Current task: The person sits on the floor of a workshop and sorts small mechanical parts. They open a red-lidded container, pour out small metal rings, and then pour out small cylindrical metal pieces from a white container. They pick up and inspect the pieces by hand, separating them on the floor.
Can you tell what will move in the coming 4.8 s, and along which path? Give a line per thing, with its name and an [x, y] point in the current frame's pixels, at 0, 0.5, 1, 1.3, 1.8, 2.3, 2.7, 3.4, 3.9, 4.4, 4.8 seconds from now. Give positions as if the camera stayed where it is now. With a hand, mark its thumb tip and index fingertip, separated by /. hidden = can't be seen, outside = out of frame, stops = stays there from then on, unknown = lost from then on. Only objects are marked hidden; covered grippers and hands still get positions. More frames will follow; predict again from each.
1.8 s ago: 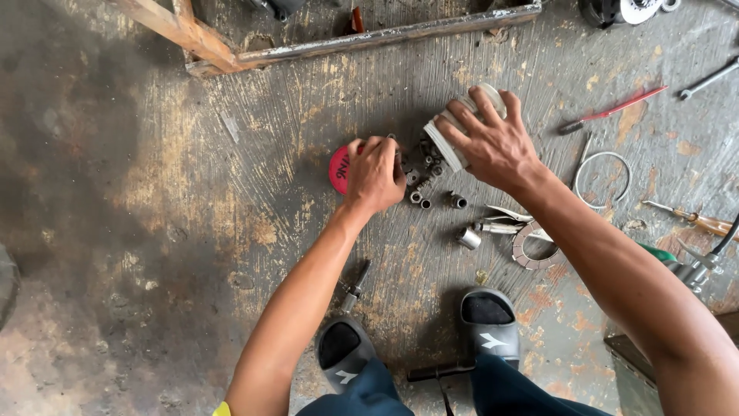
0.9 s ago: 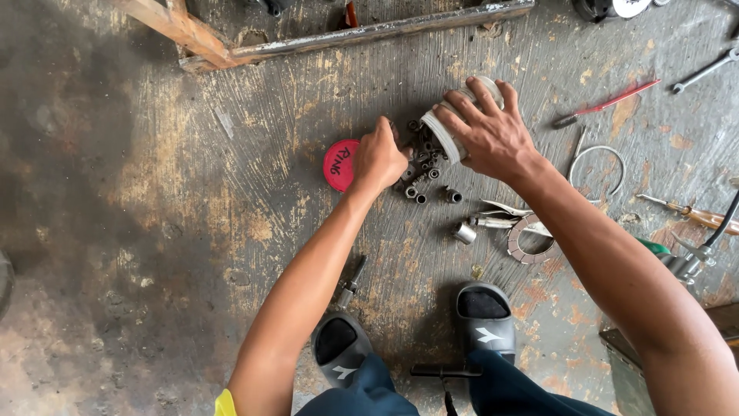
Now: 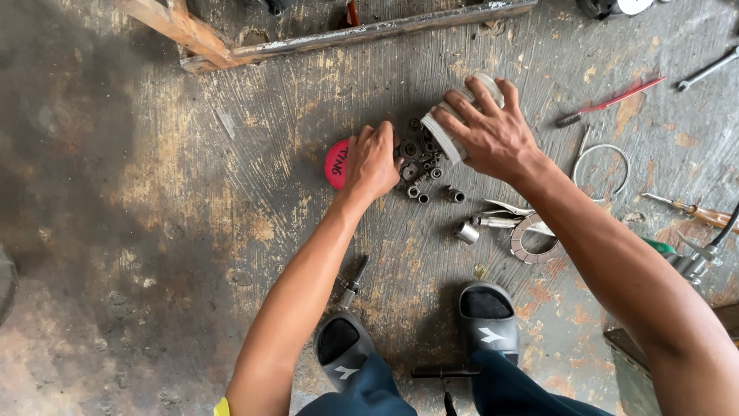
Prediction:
white plastic jar: [463, 119] [468, 114] [466, 112] [467, 111] [466, 111] [469, 112] [473, 111] [474, 119] [472, 112] [490, 107] [490, 107]
pile of metal nuts and washers: [420, 158] [424, 155] [427, 154] [423, 156] [427, 154] [425, 153] [429, 151] [405, 151] stops
dark threaded bolt: hidden hidden hidden hidden hidden hidden hidden [378, 126] [365, 126] [354, 144] [353, 146]
left hand: [394, 155]/[389, 142] [413, 150]/[406, 139] [412, 140]/[401, 127] [393, 146]/[389, 130] [408, 142]/[399, 129] [387, 145]/[394, 137] [414, 139]/[403, 130] [385, 132]/[384, 119] [376, 125]/[373, 111] [364, 153]/[356, 139] [358, 158]/[348, 142]
right hand: [456, 133]/[436, 108] [465, 133]/[442, 101] [467, 142]/[441, 99] [467, 134]/[441, 98] [469, 140]/[441, 98] [472, 149]/[445, 99] [472, 146]/[448, 94] [481, 156]/[449, 90] [457, 134]/[439, 94] [413, 87]/[428, 92] [390, 111]/[391, 99]

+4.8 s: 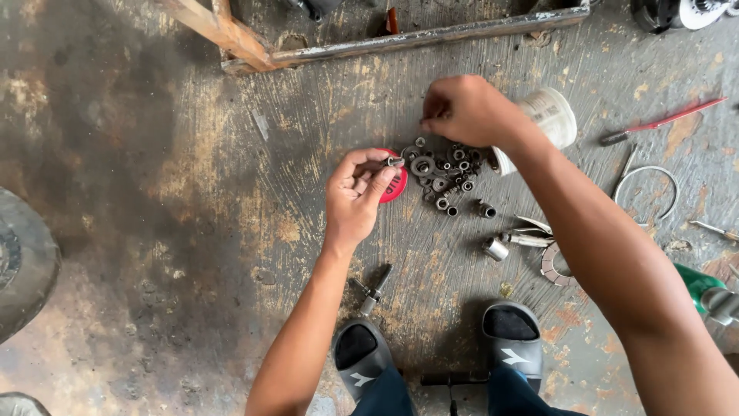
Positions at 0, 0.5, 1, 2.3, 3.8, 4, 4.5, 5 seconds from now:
white plastic jar: [535, 127] [535, 127] [535, 127] [535, 127] [535, 127] [519, 142] [540, 135] [544, 137]
pile of metal nuts and washers: [445, 172] [445, 172] [445, 172] [445, 172] [445, 172] [445, 172] [468, 161] [469, 162]
dark threaded bolt: [389, 163] [415, 185] [420, 195] [429, 201] [404, 163] [399, 160] hidden hidden
small silver nut: [424, 122] [435, 189] [438, 206] [448, 207] hidden hidden hidden hidden
left hand: [393, 175]/[384, 158] [416, 193]/[413, 174] [426, 204]/[423, 184] [443, 213]/[435, 197] [416, 171]/[412, 157] [408, 165]/[407, 155] [459, 174]/[481, 153] [439, 174]/[453, 166]
right hand: [427, 127]/[428, 115] [444, 197]/[441, 184] [446, 215]/[442, 200] [458, 212]/[453, 204] [460, 148]/[460, 123] [525, 193]/[492, 110] [545, 167]/[521, 100] [547, 167]/[523, 104]

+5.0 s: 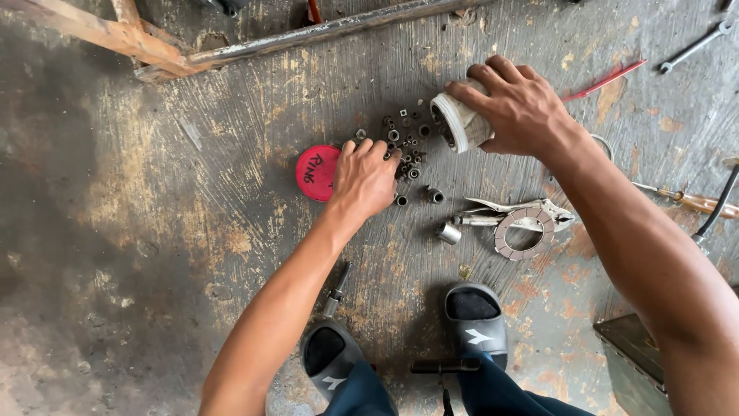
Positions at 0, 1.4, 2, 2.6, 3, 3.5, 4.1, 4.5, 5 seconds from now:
white plastic jar: [471, 113] [474, 114] [476, 117] [485, 112] [484, 110] [487, 111] [502, 107] [499, 100] [494, 111]
pile of metal nuts and washers: [403, 147] [408, 137] [411, 133] [410, 133] [400, 134] [406, 131] [429, 129] stops
left hand: [380, 162]/[393, 152] [400, 155]/[419, 128] [403, 157]/[427, 129] [410, 158]/[437, 128] [437, 152]/[461, 121] [419, 154]/[430, 131] [441, 119]/[436, 119] [443, 105]/[441, 113] [426, 139]/[431, 140]
right hand: [484, 142]/[450, 82] [493, 136]/[454, 87] [497, 142]/[456, 86] [509, 141]/[470, 83] [506, 141]/[469, 81] [507, 142]/[469, 80] [506, 154]/[489, 73] [505, 156]/[491, 71] [507, 148]/[479, 85]

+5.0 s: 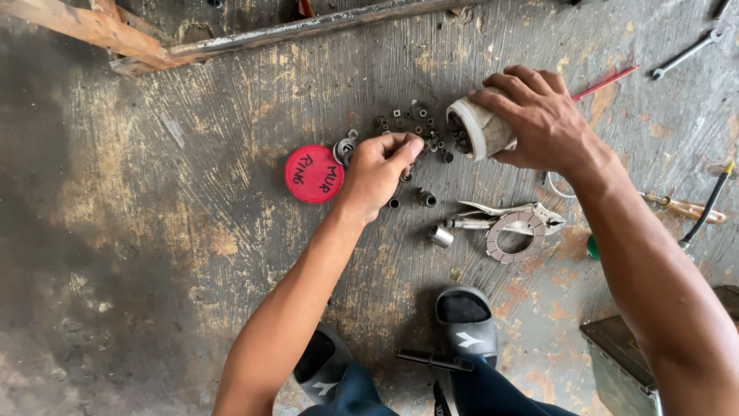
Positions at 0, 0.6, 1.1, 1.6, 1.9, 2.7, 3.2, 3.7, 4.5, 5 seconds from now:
white plastic jar: [487, 122] [490, 117] [495, 114] [498, 104] [500, 97] [510, 97] [507, 93] [516, 92] [465, 150] [462, 161]
small silver nut: [417, 141] [411, 149] [410, 146] [407, 152] [409, 154] [424, 147] hidden hidden hidden hidden
left hand: [418, 148]/[423, 148] [403, 149]/[408, 153] [405, 148]/[407, 149] [400, 154]/[403, 154] [403, 155]/[404, 157] [422, 151]/[416, 153] [422, 154]/[415, 157] [420, 157]/[414, 156] [392, 139]/[397, 142] [369, 144]/[388, 150]
right hand: [498, 156]/[472, 92] [502, 149]/[471, 91] [504, 146]/[477, 85] [512, 139]/[482, 78] [495, 162]/[498, 68] [476, 141]/[569, 78] [482, 138]/[565, 69] [514, 128]/[571, 63] [481, 195]/[481, 137] [479, 215]/[488, 138]

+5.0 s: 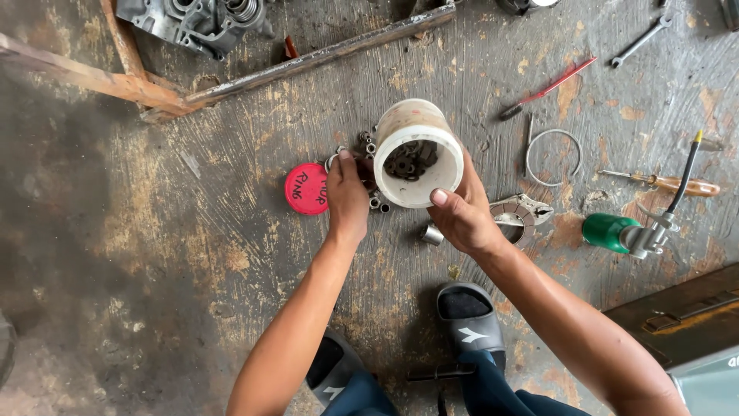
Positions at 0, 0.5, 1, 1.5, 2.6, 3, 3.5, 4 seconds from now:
white plastic jar: [417, 151] [419, 157] [411, 164] [404, 164] [406, 176] stops
dark threaded bolt: hidden [351, 174] [347, 181] [342, 186] [334, 181] stops
left hand: [346, 152]/[365, 156] [360, 192]/[360, 166] [404, 228]/[357, 178] [402, 228]/[353, 182] [387, 229]/[341, 180] [391, 232]/[343, 183] [390, 234]/[343, 184] [383, 235]/[345, 181]
right hand: [435, 195]/[440, 131] [440, 207]/[453, 130] [436, 224]/[452, 123] [445, 233]/[420, 228] [438, 216]/[411, 193] [441, 217]/[419, 200] [432, 218]/[410, 199] [412, 222]/[389, 190]

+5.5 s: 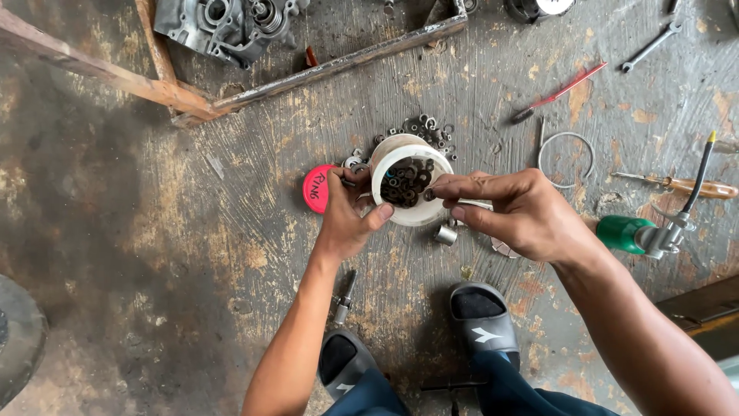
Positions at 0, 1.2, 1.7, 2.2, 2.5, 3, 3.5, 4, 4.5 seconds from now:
white plastic jar: [410, 179] [346, 251] stops
dark threaded bolt: [349, 183] hidden [360, 239] [371, 246] [367, 255] [376, 253] [377, 247] [380, 233] [377, 217]
small dark nut: [430, 194] [373, 227] [397, 224] [392, 237] [385, 248] [386, 251] [384, 248] [392, 245] hidden
left hand: [391, 211]/[360, 181] [311, 225]/[326, 226] [371, 241]/[366, 223] [384, 250]/[371, 242] [389, 258]/[375, 247] [384, 254]/[379, 248] [387, 253]/[382, 241] [376, 243]/[375, 224] [369, 214]/[381, 204]
right hand: [459, 218]/[438, 191] [381, 222]/[380, 219] [407, 225]/[400, 219] [394, 249]/[391, 233] [393, 256]/[388, 243] [393, 258]/[391, 243] [390, 253]/[387, 246] [389, 250]/[393, 240] [376, 253]/[374, 252]

